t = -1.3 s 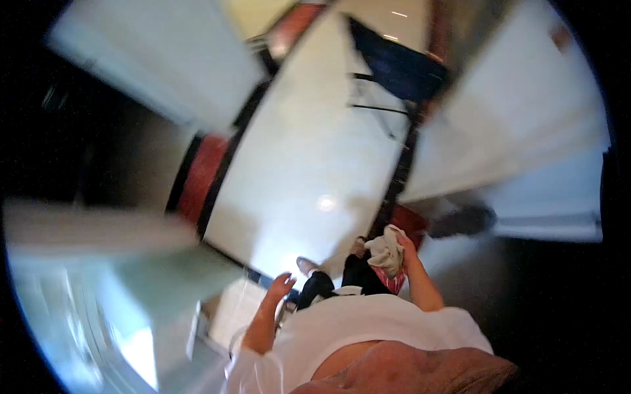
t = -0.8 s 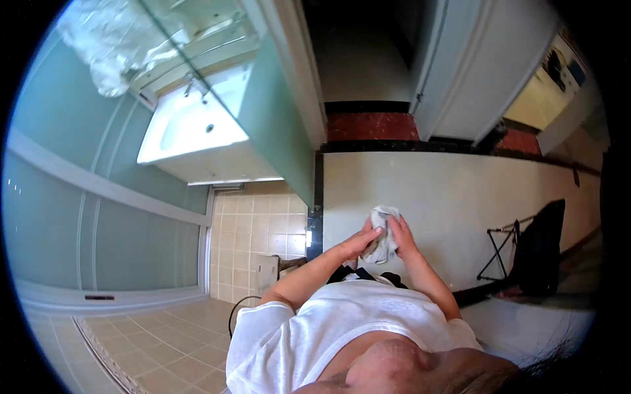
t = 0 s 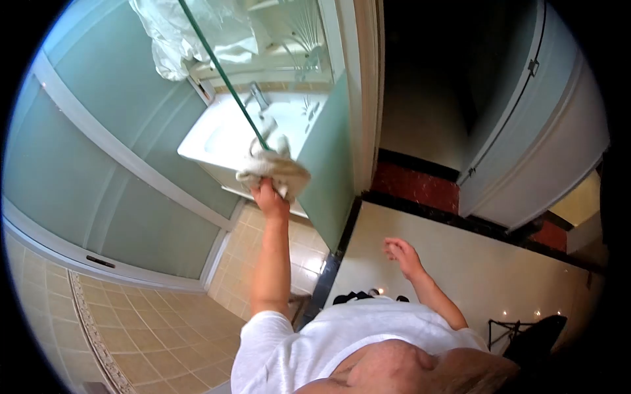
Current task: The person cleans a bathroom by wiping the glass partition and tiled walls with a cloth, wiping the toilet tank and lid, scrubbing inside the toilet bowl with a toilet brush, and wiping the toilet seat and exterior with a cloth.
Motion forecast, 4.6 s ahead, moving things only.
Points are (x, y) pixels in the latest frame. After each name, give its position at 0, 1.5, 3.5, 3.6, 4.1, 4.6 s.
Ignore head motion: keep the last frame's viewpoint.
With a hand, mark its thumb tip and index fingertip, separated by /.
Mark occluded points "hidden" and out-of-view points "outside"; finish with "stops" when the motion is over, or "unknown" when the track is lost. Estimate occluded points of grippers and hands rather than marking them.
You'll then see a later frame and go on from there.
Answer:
light grey cleaning cloth: (276, 171) (291, 93) outside (233, 19) (304, 193) (269, 126)
left hand: (263, 172)/(260, 162) (230, 56)/(251, 47) unknown
right hand: (391, 245)/(386, 239) (243, 159)/(228, 122) (298, 181)/(301, 140) (327, 190)/(330, 153) (382, 222)/(387, 194) (411, 231)/(414, 215)

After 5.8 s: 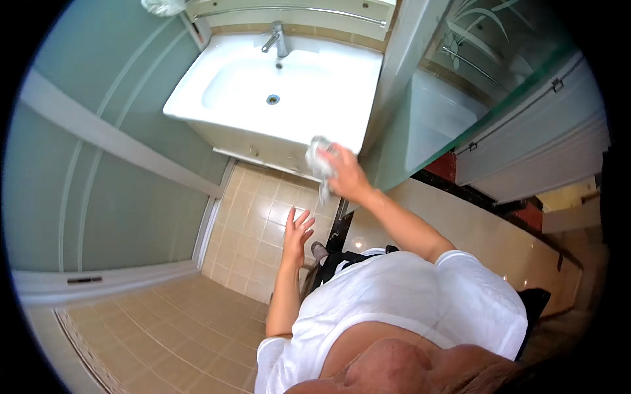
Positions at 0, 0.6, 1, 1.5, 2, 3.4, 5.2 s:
light grey cleaning cloth: (319, 164) (357, 115) (368, 84) (373, 86) hidden hidden hidden
frosted glass sliding door with recessed handle: (107, 217) (107, 217) (107, 217) (107, 217) (96, 205) (89, 169) hidden
left hand: (302, 223)/(295, 208) (241, 236)/(245, 231) (234, 196)/(239, 194) (137, 209)/(131, 208) (64, 213)/(50, 221) (71, 244)/(70, 247) unknown
right hand: (333, 177)/(321, 151) (351, 114)/(375, 98) (367, 78)/(385, 66) (369, 78)/(387, 71) (308, 119)/(326, 107) (193, 158)/(193, 145) unknown

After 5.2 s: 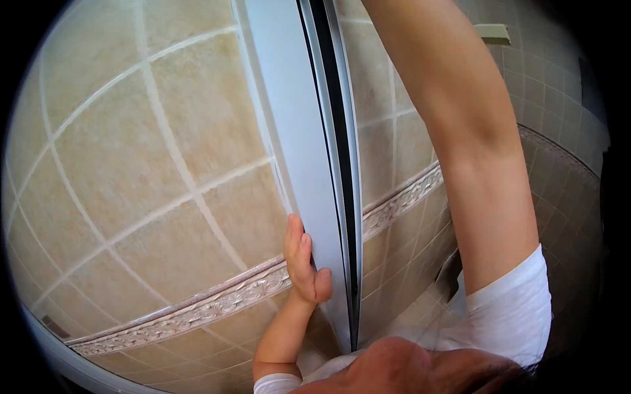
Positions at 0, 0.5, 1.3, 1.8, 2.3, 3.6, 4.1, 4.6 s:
light grey cleaning cloth: hidden (292, 129) (378, 301) (378, 124) (338, 16) (397, 128) (469, 130) (415, 172)

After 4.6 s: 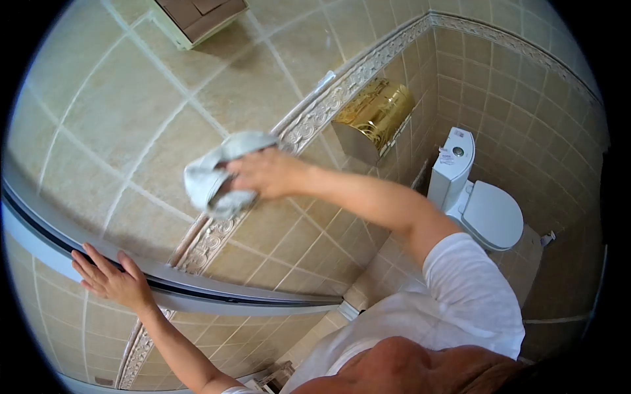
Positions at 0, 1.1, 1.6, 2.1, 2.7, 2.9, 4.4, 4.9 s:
light grey cleaning cloth: (225, 175) (383, 57) (274, 47) (157, 237) (255, 270) (274, 273) hidden (174, 235)
left hand: (115, 251)/(85, 242) (114, 252)/(84, 248) (114, 254)/(84, 251) (113, 269)/(87, 258) (118, 266)/(94, 251) (118, 265)/(94, 251) (122, 267)/(91, 254) (125, 263)/(93, 253)
right hand: (247, 191)/(226, 188) (389, 52)/(380, 43) (275, 77)/(268, 39) (165, 253)/(145, 260) (266, 282)/(250, 289) (281, 285)/(270, 292) unknown

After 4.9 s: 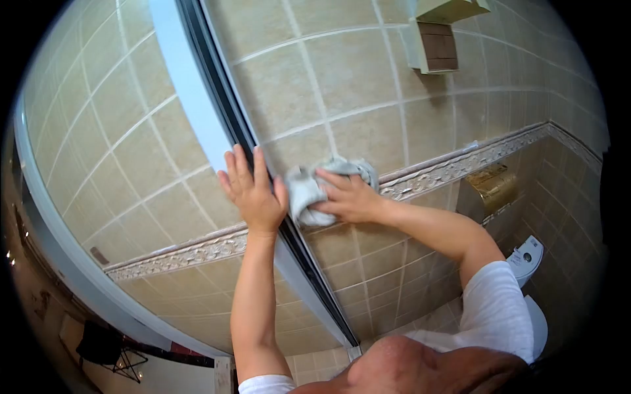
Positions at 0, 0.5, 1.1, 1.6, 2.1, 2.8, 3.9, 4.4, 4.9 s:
light grey cleaning cloth: (325, 189) (275, 14) (277, 120) (282, 199) (380, 117) (455, 69) (468, 113) (511, 156) (532, 184)
left hand: (273, 179)/(258, 149) (269, 181)/(255, 152) (266, 184)/(237, 160) (296, 258)/(269, 241) (350, 142)/(319, 116) (395, 106)/(380, 82) (407, 119)/(393, 95) unknown
right hand: (332, 205)/(312, 204) (276, 15)/outside (185, 30)/outside (288, 230)/(279, 200) (390, 137)/(372, 128) (461, 96)/(457, 68) (474, 133)/(471, 113) unknown

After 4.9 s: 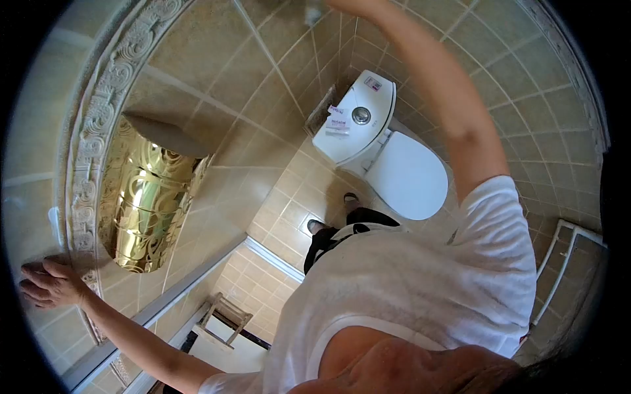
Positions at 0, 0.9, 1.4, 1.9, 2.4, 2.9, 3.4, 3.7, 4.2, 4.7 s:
light grey cleaning cloth: (314, 12) (358, 96) (325, 151) (378, 164) (398, 106) (369, 83) (379, 123) (392, 93) (380, 148) (387, 108)
left hand: (42, 260)/(23, 260) (45, 262)/(24, 266) (45, 266)/(24, 268) (224, 305)/(198, 281) (366, 138)/(358, 116) (366, 142)/(355, 121) (368, 138)/(358, 117) stops
right hand: outside (363, 117)/(360, 98) (332, 173)/(320, 159) (370, 172)/(375, 164) (393, 110)/(396, 107) (373, 81)/(371, 85) (383, 120)/(383, 123) (391, 99)/(389, 99) (376, 145)/(378, 147) (384, 109)/(387, 105)

